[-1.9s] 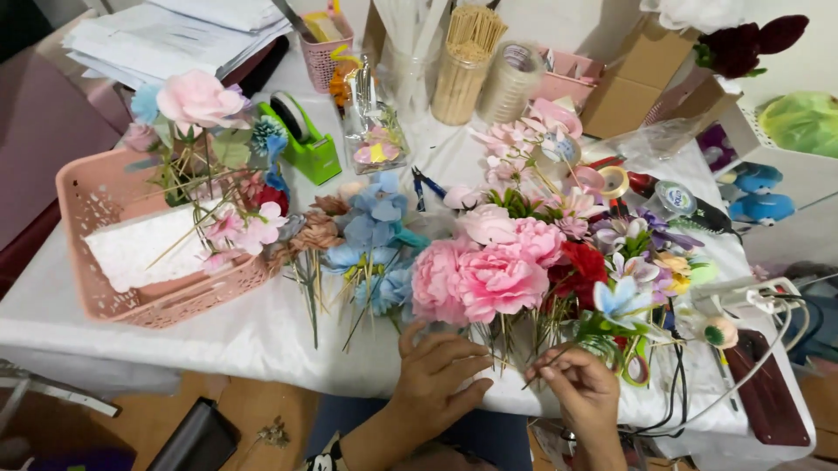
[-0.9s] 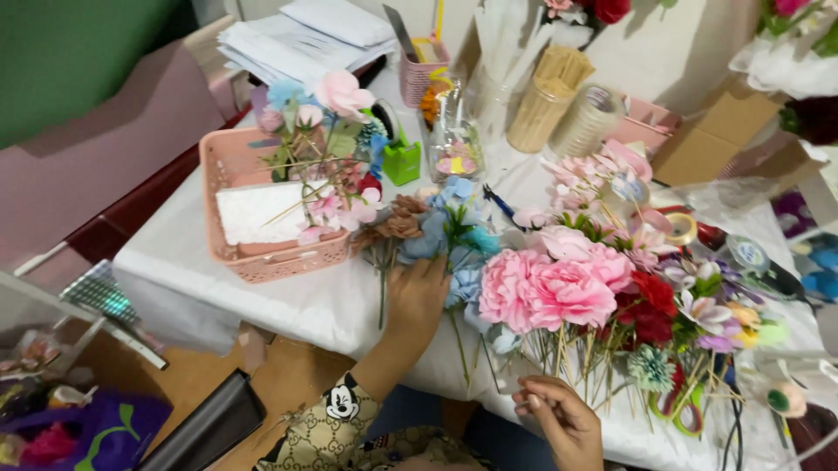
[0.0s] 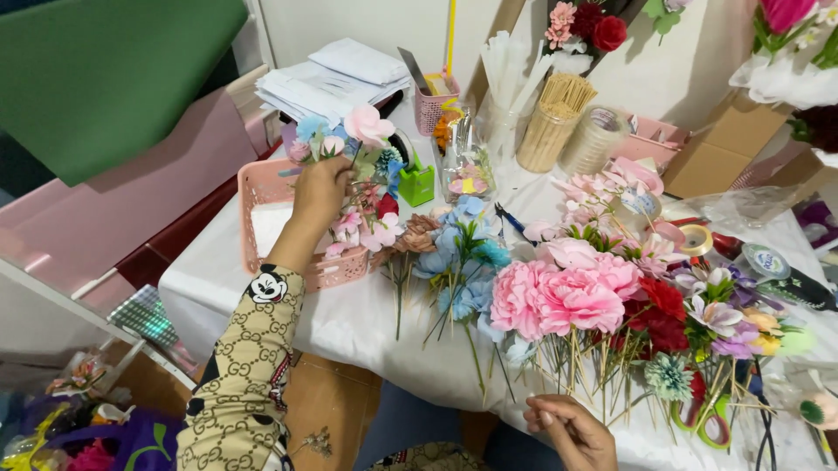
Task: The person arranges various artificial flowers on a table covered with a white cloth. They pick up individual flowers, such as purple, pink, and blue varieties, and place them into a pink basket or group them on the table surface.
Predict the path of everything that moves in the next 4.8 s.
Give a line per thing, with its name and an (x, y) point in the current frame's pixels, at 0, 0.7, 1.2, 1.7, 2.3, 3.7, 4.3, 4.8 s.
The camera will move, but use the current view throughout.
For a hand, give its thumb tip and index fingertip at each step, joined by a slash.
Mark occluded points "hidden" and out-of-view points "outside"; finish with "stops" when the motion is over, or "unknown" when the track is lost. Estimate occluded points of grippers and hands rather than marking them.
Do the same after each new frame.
large pale pink rose: (368, 126) (359, 130) (328, 92) (522, 295) (653, 259) (626, 263) stops
left hand: (344, 174)/(356, 175) (333, 179)/(340, 176) (333, 167)/(340, 159) (529, 374)/(538, 387) (537, 376)/(547, 365) (311, 164)/(318, 174) (323, 166)/(326, 168) (322, 174)/(328, 174)
right hand: (544, 415)/(533, 403) (544, 418)/(531, 405) (541, 416)/(525, 405) (531, 404)/(530, 383) (601, 378)/(612, 355) (587, 396)/(582, 390) (575, 390)/(561, 389) (578, 392)/(562, 385)

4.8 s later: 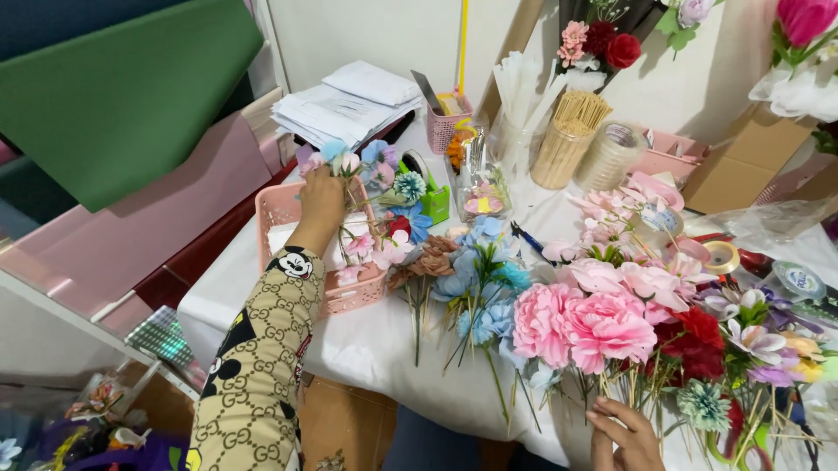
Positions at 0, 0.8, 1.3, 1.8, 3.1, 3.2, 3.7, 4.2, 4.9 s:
light blue pompom flower: (334, 149) (358, 126) (371, 111) (364, 121) (635, 405) (657, 399) (575, 398) (525, 392) (535, 380)
dusty pink rose: (384, 171) (376, 128) (401, 132) (394, 146) (494, 363) (488, 356) (496, 356) (448, 366) (442, 379)
small pink rose: (347, 164) (334, 141) (337, 134) (375, 219) stops
left hand: (335, 196)/(341, 195) (337, 173)/(343, 163) (338, 167)/(348, 157) (330, 171)/(340, 160) (532, 431)/(540, 422) (522, 420)/(532, 408) (560, 421)/(561, 427) (521, 413)/(523, 400) (508, 410)/(500, 390)
right hand: (604, 420)/(587, 413) (590, 422)/(577, 419) (574, 426)/(559, 421) (569, 424)/(553, 423) (572, 425)/(556, 408) (596, 421)/(576, 403) (556, 444)/(542, 444) (527, 449)/(519, 438) (522, 432)/(516, 416)

